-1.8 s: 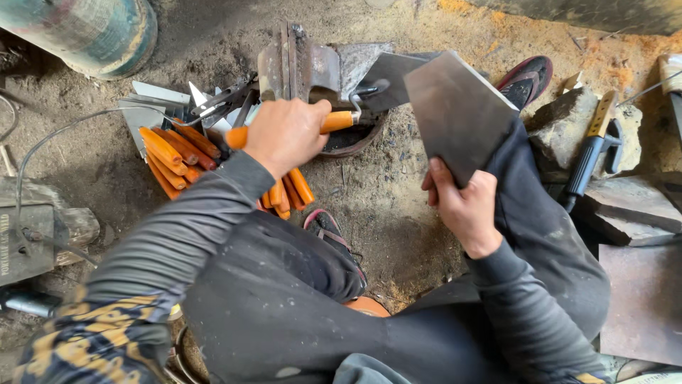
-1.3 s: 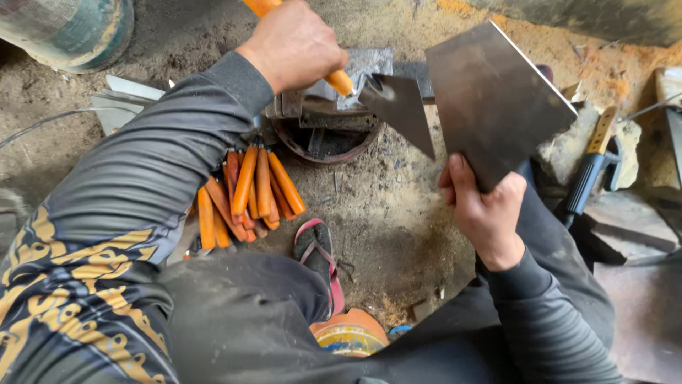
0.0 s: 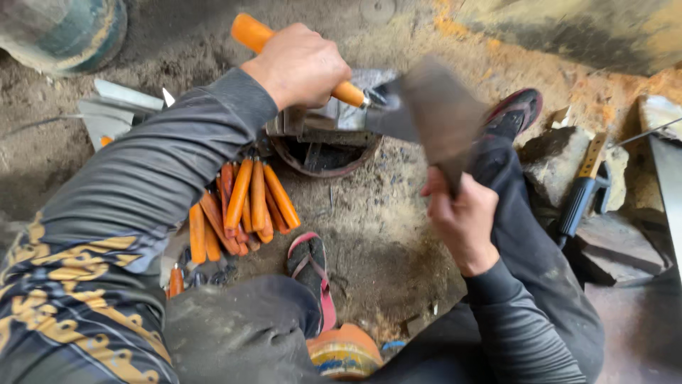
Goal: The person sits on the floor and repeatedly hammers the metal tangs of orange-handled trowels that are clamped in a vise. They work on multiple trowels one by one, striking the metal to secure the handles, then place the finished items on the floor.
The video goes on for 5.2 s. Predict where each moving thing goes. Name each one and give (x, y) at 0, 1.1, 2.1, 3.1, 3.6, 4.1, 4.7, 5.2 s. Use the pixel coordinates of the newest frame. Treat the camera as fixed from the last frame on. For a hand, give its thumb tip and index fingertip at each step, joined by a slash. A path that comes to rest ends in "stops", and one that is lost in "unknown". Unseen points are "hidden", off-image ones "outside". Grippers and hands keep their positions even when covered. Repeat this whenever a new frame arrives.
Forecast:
flat steel trowel blade without handle: (444, 115) (494, 119) (459, 124) (436, 143) (443, 134) (487, 176) (555, 241) (477, 174)
orange-handled pointed trowel: (360, 100) (376, 126) (376, 125) (346, 126) (343, 123) (462, 184) (411, 221) (415, 211)
orange-handled pointed trowel: hidden hidden hidden hidden hidden hidden (231, 232) (239, 198)
left hand: (319, 84)/(325, 82) (388, 158)/(370, 159) (393, 160)/(379, 162) (323, 116)/(319, 117) (307, 138)/(308, 124) (395, 189)/(393, 159) (418, 237)/(405, 229) (260, 184)/(240, 178)
right hand: (433, 172)/(428, 186) (456, 175)/(443, 179) (423, 167)/(406, 174) (423, 173)/(424, 171) (431, 189)/(428, 204) outside/(555, 380) (542, 270)/(518, 268) (465, 208)/(454, 218)

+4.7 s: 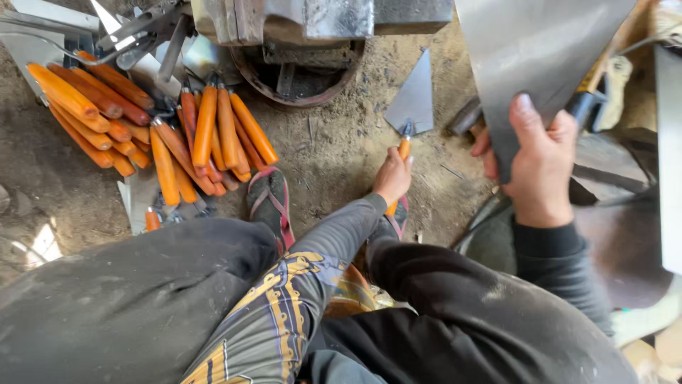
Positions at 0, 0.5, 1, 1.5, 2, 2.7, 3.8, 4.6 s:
flat steel trowel blade without handle: (533, 59) (460, 47) (448, 46) (522, 51) (404, 42) (418, 39) (439, 52) (434, 44)
orange-handled pointed trowel: (210, 91) (216, 64) (245, 69) outside outside outside outside outside
left hand: (412, 157)/(400, 153) (249, 108)/(228, 101) (245, 116)/(233, 128) (377, 128)/(365, 122) (372, 76)/(365, 77) (371, 75)/(364, 78) (369, 66)/(363, 71) (367, 72)/(361, 74)
right hand: (521, 93)/(500, 106) (450, 86)/(441, 101) (440, 89)/(428, 99) (469, 98)/(455, 101) (409, 85)/(404, 96) (402, 88)/(396, 98) (403, 92)/(398, 110) (404, 79)/(396, 95)

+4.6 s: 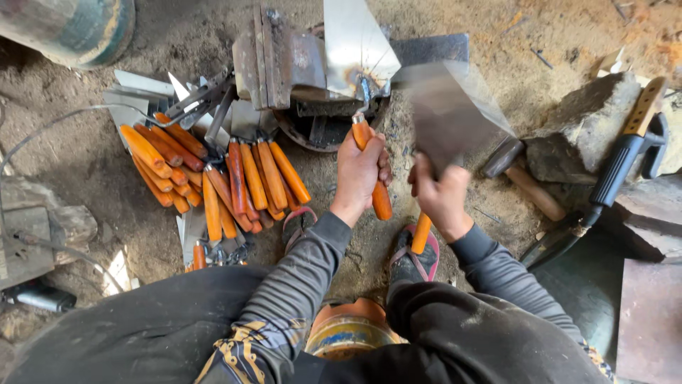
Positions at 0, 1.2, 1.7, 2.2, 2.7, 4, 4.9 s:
flat steel trowel blade without handle: (455, 115) (405, 75) (615, 123) (556, 173) (537, 180) (513, 170) (480, 126)
orange-handled pointed trowel: (360, 117) (342, 62) (409, 97) (447, 168) (450, 177) (493, 215) (493, 215)
trowel with red-orange handle: (233, 142) (233, 142) (233, 142) (233, 142) (233, 142) (259, 165) (367, 103)
left hand: (381, 140)/(375, 142) (326, 44)/(327, 48) (372, 120)/(368, 92) (457, 187)/(434, 180) (452, 215)/(441, 172) (275, 178)/(278, 181) (392, 140)/(381, 137)
right hand: (418, 154)/(411, 167) (424, 123)/(432, 132) (533, 175)/(518, 178) (517, 212)/(506, 221) (502, 210)/(494, 212) (483, 209)/(472, 217) (434, 156)/(427, 159)

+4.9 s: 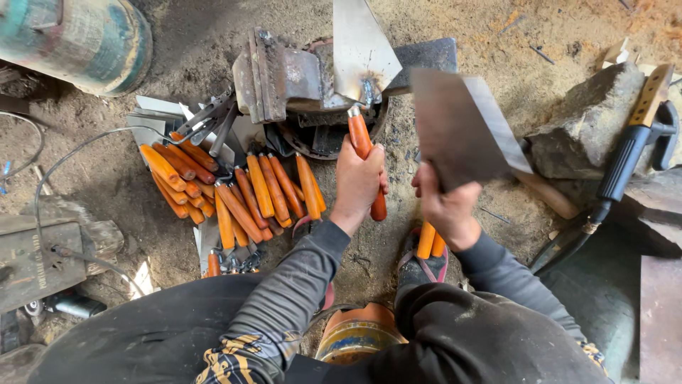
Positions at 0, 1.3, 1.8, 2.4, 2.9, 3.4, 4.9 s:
flat steel trowel blade without handle: (464, 128) (428, 114) (458, 98) (454, 57) (406, 81) (423, 89) hidden
trowel with red-orange handle: (355, 112) (358, 120) (346, 105) (349, 75) (353, 80) (359, 79) (444, 234)
left hand: (382, 146)/(372, 143) (381, 153)/(373, 143) (326, 131)/(323, 121) (317, 60)/(313, 62) (324, 56)/(318, 57) (331, 54)/(326, 52) (450, 225)/(440, 212)
right hand: (420, 160)/(414, 163) (409, 163)/(410, 175) (443, 155)/(443, 170) (448, 122)/(449, 128) (432, 132)/(442, 137) (443, 133)/(458, 143) unknown

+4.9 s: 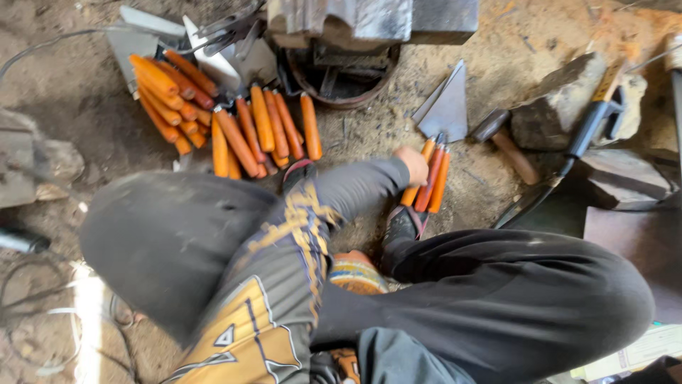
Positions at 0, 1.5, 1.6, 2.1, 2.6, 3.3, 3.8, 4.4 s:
flat steel trowel blade without handle: hidden (558, 60) (535, 67) (502, 27) (457, 19) (432, 28) (430, 32) (436, 29)
orange-handled pointed trowel: (305, 96) (393, 101) (386, 71) (382, 31) (381, 30) (382, 30) (381, 30) (374, 33)
left hand: (423, 181)/(413, 171) (391, 136)/(381, 138) (394, 101)/(385, 108) (401, 62)/(392, 72) (400, 60)/(394, 71) (400, 63)/(391, 67) (401, 62)/(394, 68) (396, 61)/(389, 64)

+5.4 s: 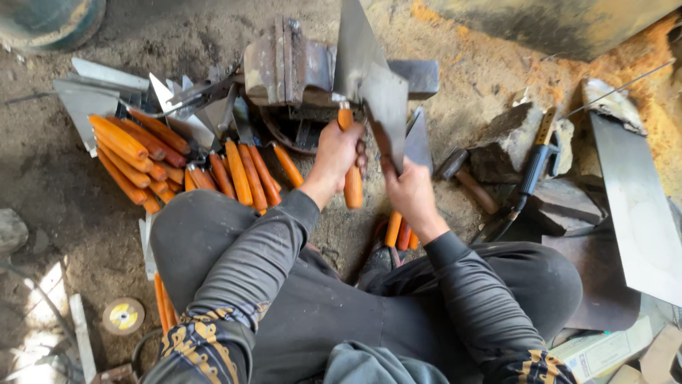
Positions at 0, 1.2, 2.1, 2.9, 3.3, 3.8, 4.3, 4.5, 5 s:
flat steel trowel blade without handle: (387, 109) (443, 104) (456, 145) hidden hidden (555, 168) (540, 102) (530, 79) (474, 104)
orange-handled pointed trowel: (344, 107) (356, 139) (343, 167) (425, 164) (385, 108) (411, 186) stops
orange-handled trowel with scorched blade: (275, 145) (275, 145) (275, 145) (275, 145) (275, 145) (275, 145) (265, 129) (290, 173) (337, 142)
left hand: (364, 129)/(359, 134) (318, 123)/(312, 118) (302, 107)/(298, 107) (395, 167)/(386, 168) (325, 115)/(305, 118) (276, 159)/(271, 161) (290, 141)/(283, 147) (309, 177)/(307, 182) (354, 169)/(345, 179)
right hand: (393, 157)/(395, 167) (421, 171)/(420, 168) (407, 198)/(402, 198) (479, 168)/(472, 162) (505, 176)/(495, 184) (568, 138)/(538, 161) (496, 142)/(468, 161) (477, 146)/(457, 165) (429, 179)/(419, 192)

